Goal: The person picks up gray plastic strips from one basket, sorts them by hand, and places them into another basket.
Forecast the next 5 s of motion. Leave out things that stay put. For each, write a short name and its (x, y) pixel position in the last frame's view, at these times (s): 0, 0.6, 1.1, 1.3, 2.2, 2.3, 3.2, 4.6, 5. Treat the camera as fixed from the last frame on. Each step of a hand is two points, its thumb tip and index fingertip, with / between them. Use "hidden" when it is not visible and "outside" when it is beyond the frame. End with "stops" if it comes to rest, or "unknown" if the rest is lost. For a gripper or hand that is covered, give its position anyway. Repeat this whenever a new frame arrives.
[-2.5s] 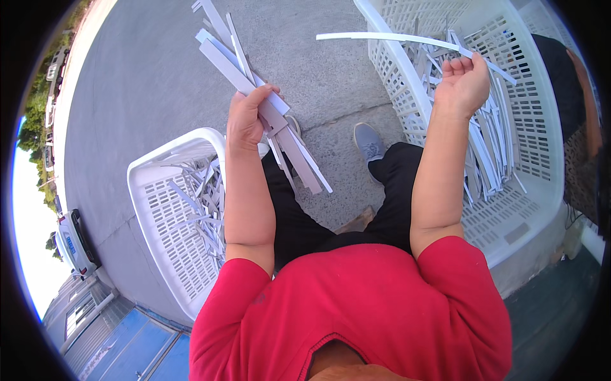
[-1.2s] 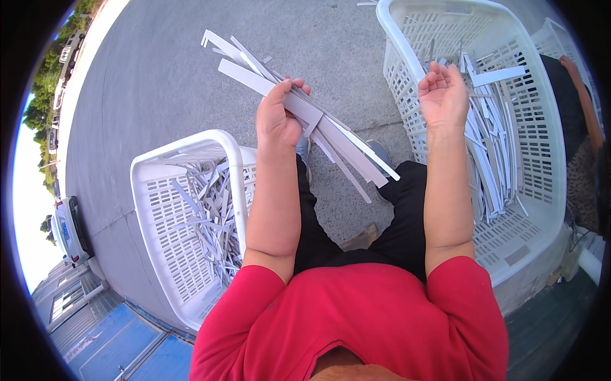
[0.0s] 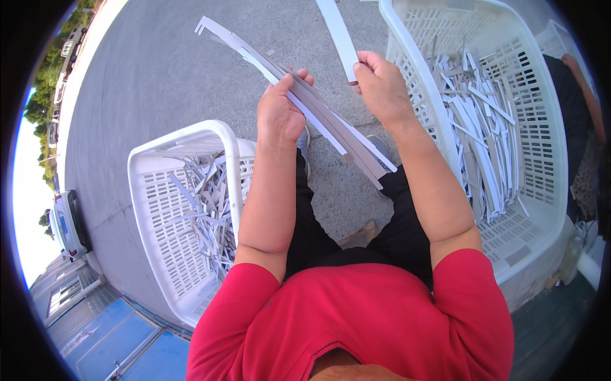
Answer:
bundle of gray plastic strips: (304, 99) (294, 94) (302, 89) (297, 92) (297, 96) (296, 97) (296, 103) (289, 103) (290, 103)
wide gray plastic strip: (339, 36) (303, 84) (307, 73) (306, 80) hidden hidden hidden hidden hidden
left hand: (288, 75)/(292, 71) (295, 77)/(296, 73) (310, 76)/(311, 71) (303, 77)/(304, 71) (287, 77)/(295, 72) (285, 78)/(293, 71) (283, 80)/(290, 73) (276, 80)/(285, 74) (277, 80)/(286, 75)
right hand: (359, 65)/(351, 63) (317, 106)/(318, 108) (322, 94)/(324, 93) (324, 93)/(323, 99) (325, 93)/(326, 97) (318, 107)/(321, 109) (391, 46)/(380, 54) (471, 62)/(457, 58) (345, 67)/(344, 67)

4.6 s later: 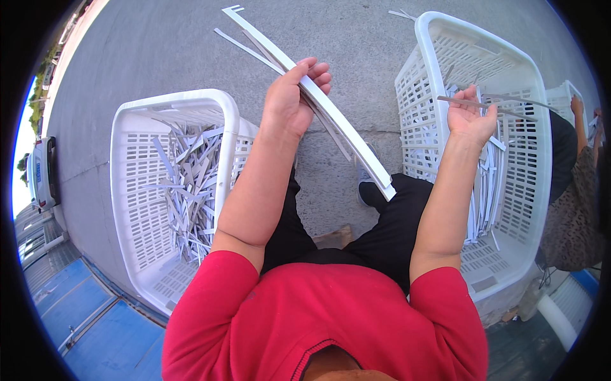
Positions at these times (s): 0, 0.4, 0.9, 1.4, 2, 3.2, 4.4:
bundle of gray plastic strips: (310, 90) (311, 90) (309, 83) (301, 84) (299, 83) (296, 88) (310, 83)
flat gray plastic strip: hidden hidden (323, 86) (432, 64) hidden hidden hidden
left hand: (305, 64)/(314, 61) (306, 64)/(314, 62) (300, 63)/(313, 60) (288, 63)/(303, 61) (287, 63)/(302, 61) (290, 59)/(306, 61) (286, 57)/(309, 60)
right hand: (488, 101)/(476, 94) (380, 72)/(376, 72) (345, 103)/(346, 100) (438, 65)/(433, 61) (344, 95)/(344, 95) (334, 102)/(336, 102) (328, 103)/(326, 108)

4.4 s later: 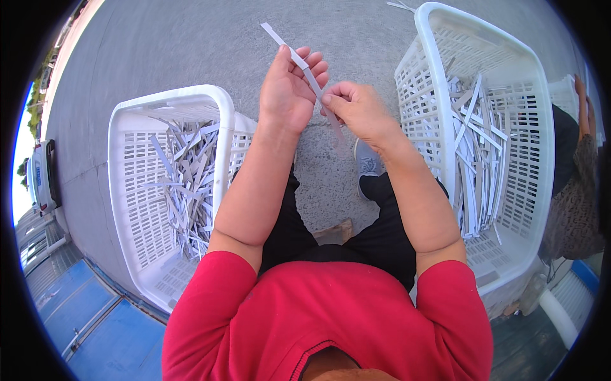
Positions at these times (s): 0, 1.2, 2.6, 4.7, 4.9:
bundle of gray plastic strips: hidden hidden (237, 160) (166, 112) (234, 69)
narrow plastic strip: hidden hidden hidden (237, 149) (293, 125)
left hand: (281, 50)/(306, 52) (204, 63)/(214, 57) (250, 180)/(240, 171) (132, 133)/(126, 122) (204, 67)/(197, 56)
right hand: (326, 96)/(324, 102) (337, 61)/(335, 59) (290, 108)/(294, 104) (293, 88)/(290, 87) (345, 54)/(329, 56)

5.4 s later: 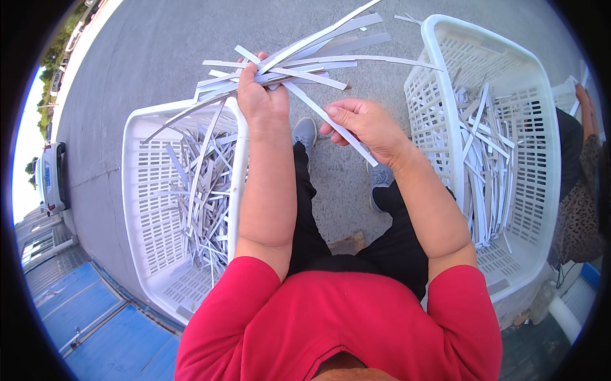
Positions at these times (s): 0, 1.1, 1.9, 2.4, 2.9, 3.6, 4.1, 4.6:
bundle of gray plastic strips: (277, 70) (259, 76) (266, 78) (257, 77) (272, 77) (259, 80) (280, 91) (327, 104)
narrow plastic strip: (329, 121) (525, 109) hidden hidden hidden hidden hidden hidden
left hand: (251, 67)/(244, 60) (234, 71)/(229, 66) (246, 66)/(243, 57) (235, 70)/(232, 62) (247, 67)/(247, 57) (239, 71)/(237, 64) (280, 68)/(289, 53) (340, 86)/(348, 82)
right hand: (331, 110)/(324, 117) (514, 106)/(503, 96) (409, 74)/(403, 75) (498, 116)/(492, 108) (397, 81)/(390, 73) (489, 102)/(482, 98) (392, 78)/(376, 84) (377, 76)/(371, 81)

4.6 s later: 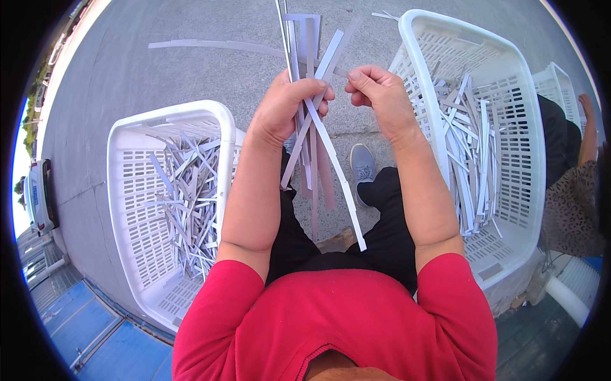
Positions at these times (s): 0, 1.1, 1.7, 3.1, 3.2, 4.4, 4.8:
bundle of gray plastic strips: (307, 103) (284, 95) (287, 90) (305, 98) (294, 99) (281, 104) (269, 102)
left hand: (319, 84)/(327, 80) (277, 66)/(282, 60) (280, 65)/(292, 52) (316, 80)/(317, 76) (300, 74)/(301, 71) (274, 65)/(277, 64) (267, 71)/(270, 71)
right hand: (355, 72)/(350, 78) (344, 79)/(322, 87) (302, 118)/(296, 120) (445, 60)/(443, 62) (463, 72)/(458, 72) (429, 73)/(424, 72) (346, 121)/(346, 122)

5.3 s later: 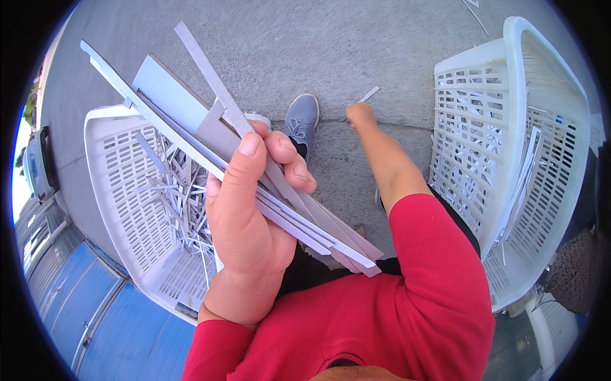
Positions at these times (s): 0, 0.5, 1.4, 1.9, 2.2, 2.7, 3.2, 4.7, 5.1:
bundle of gray plastic strips: (250, 171) (274, 158) (344, 144) (361, 132) (369, 131) (398, 128) (361, 124) (344, 118) (341, 121)
short thin plastic strip: (366, 97) (366, 93) (541, 101) hidden hidden hidden hidden hidden hidden
few long pale plastic strips: hidden hidden (274, 97) (305, 77) (292, 41) (347, 65) (419, 38) hidden hidden
thin gray plastic strip: hidden hidden hidden hidden hidden hidden hidden (345, 116) (385, 184)
left hand: (244, 141)/(264, 123) (261, 137)/(278, 128) (328, 84)/(334, 83) (359, 82)/(360, 73) (387, 81)/(382, 72) (411, 69)/(413, 77) (368, 57)/(369, 56) (303, 51)/(321, 46) (289, 55)/(310, 47)
right hand: (351, 109)/(355, 112) (356, 109)/(358, 109) (485, 63)/(483, 74) (460, 164)/(452, 147) (391, 185)/(401, 161) (448, 152)/(446, 124) (512, 147)/(507, 124) (380, 185)/(388, 150) (372, 182)/(377, 148)

